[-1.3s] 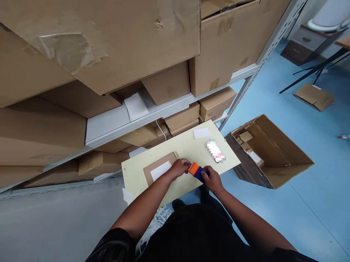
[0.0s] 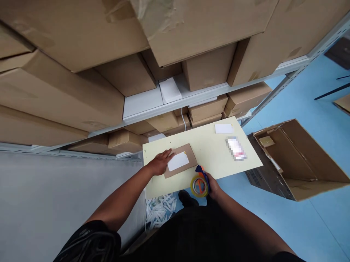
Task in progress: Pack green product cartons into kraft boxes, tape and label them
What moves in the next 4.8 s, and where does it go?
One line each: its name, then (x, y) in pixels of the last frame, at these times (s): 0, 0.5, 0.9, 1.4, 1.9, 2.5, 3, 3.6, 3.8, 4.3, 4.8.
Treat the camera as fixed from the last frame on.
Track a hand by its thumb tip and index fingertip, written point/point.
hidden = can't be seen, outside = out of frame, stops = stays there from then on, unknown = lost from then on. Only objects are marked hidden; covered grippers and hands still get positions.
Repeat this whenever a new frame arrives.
orange and blue tape dispenser: (200, 183) (199, 155) (202, 189) (204, 155) (205, 182) (200, 154) (199, 180) (203, 158) (200, 178) (199, 153) (199, 189)
left hand: (164, 167)/(174, 153) (181, 182)/(177, 160) (189, 173)/(178, 155) (179, 174)/(175, 158) (183, 170)/(174, 155) (184, 175)/(178, 157) (188, 174)/(179, 159) (179, 169)/(168, 156) (181, 168)/(168, 156) (182, 175)/(176, 158) (185, 173)/(178, 157)
right hand: (205, 172)/(199, 175) (196, 148)/(194, 152) (203, 176)/(198, 180) (199, 146)/(199, 151) (205, 170)/(200, 174) (197, 145)/(196, 149) (200, 167)/(194, 170) (200, 150)/(199, 154) (202, 168)/(197, 170) (196, 143)/(195, 148) (195, 178)/(196, 183)

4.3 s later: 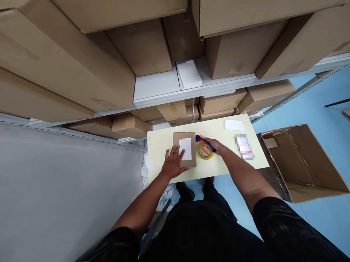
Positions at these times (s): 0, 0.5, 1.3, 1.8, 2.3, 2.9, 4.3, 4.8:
orange and blue tape dispenser: (205, 147) (201, 183) (220, 173) (224, 155) (204, 125) (149, 86) (153, 84) (153, 84)
left hand: (187, 167)/(183, 150) (191, 166)/(184, 149) (191, 165)/(184, 148) (191, 166)/(184, 149) (188, 164)/(181, 149) (163, 188)/(164, 178) (193, 180)/(193, 172) (173, 153)/(172, 154)
right hand: (204, 137)/(203, 142) (200, 172)/(200, 176) (221, 166)/(221, 169) (226, 150)/(228, 153) (208, 118)/(209, 120) (145, 92)/(148, 85) unknown

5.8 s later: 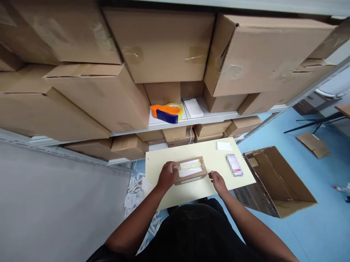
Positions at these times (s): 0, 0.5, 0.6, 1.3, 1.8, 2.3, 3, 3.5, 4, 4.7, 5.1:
white adhesive label: (224, 146) (224, 146) (224, 146) (224, 146) (215, 137) (214, 140) (210, 142) (198, 147) (193, 166) (200, 162) (199, 154)
left hand: (176, 167)/(177, 165) (216, 150)/(217, 151) (219, 148)/(219, 150) (219, 146)/(220, 148) (216, 143)/(217, 144) (215, 135)/(213, 138) (207, 140)/(206, 145) (207, 166)/(208, 159) (178, 163)/(180, 164) (188, 161)/(192, 168) (196, 165)/(196, 169)
right hand: (212, 171)/(209, 176) (223, 165)/(222, 170) (226, 164)/(225, 168) (229, 162)/(228, 164) (226, 152)/(225, 154) (219, 146)/(216, 141) (218, 146)/(215, 147) (204, 149)/(203, 151) (194, 165)/(195, 165) (206, 159)/(203, 158) (211, 151)/(210, 142)

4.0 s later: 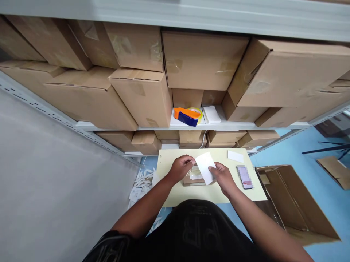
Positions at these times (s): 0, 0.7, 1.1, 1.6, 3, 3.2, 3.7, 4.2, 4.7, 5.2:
white adhesive label: (206, 167) (214, 165) (213, 157) (216, 163) (219, 161) (221, 161) (223, 162) (224, 162) (213, 164) (210, 169)
left hand: (194, 161)/(196, 163) (204, 161)/(205, 169) (211, 166)/(210, 171) (211, 172)/(211, 174) (209, 166)/(206, 173) (211, 168)/(209, 173) (207, 169)/(207, 170) (207, 169)/(207, 171) (210, 169)/(210, 170) (210, 170)/(210, 173)
right hand: (209, 166)/(208, 167) (221, 162)/(218, 161) (227, 156)/(225, 147) (218, 156)/(216, 153) (220, 178)/(215, 166) (219, 166)/(216, 168) (220, 167)/(219, 170) (219, 166)/(219, 171) (218, 169)/(218, 166) (213, 173)/(212, 173)

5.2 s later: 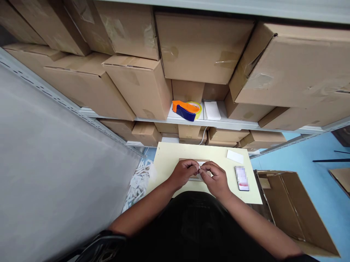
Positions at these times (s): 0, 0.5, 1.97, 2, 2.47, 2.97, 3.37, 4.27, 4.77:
white adhesive label: (200, 167) (199, 169) (191, 173) (189, 173) (176, 174) (171, 169) (176, 172) (196, 164) (194, 168)
left hand: (199, 167)/(198, 171) (198, 170)/(198, 173) (168, 177)/(169, 178) (165, 178)/(166, 179) (126, 186)/(125, 189) (119, 183)/(120, 183) (161, 170)/(165, 173) (189, 164)/(186, 168) (187, 167)/(184, 169)
right hand: (201, 170)/(200, 171) (200, 170)/(200, 171) (202, 166)/(202, 169) (201, 166)/(202, 168) (187, 169)/(188, 172) (188, 172)/(190, 173) (192, 175)/(193, 176) (206, 169)/(208, 171) (205, 172)/(202, 170)

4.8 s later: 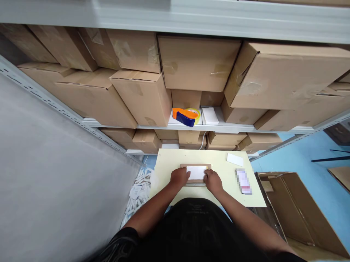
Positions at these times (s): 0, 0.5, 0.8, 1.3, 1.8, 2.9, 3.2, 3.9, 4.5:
small kraft box: (196, 174) (193, 174) (193, 171) (215, 155) (268, 170) (274, 193) (274, 193) hidden hidden
white adhesive label: (196, 172) (196, 172) (203, 169) (235, 158) (306, 180) (347, 214) hidden hidden hidden
left hand: (189, 172)/(186, 174) (184, 171)/(182, 170) (189, 169)/(188, 166) (216, 153)/(213, 148) (292, 166)/(285, 162) (314, 181)/(304, 181) (263, 168)/(258, 170) (225, 197)/(224, 197) (205, 235)/(204, 231)
right hand: (207, 176)/(204, 174) (211, 174)/(210, 174) (217, 169)/(215, 171) (254, 162)/(247, 163) (334, 200)/(316, 195) unknown

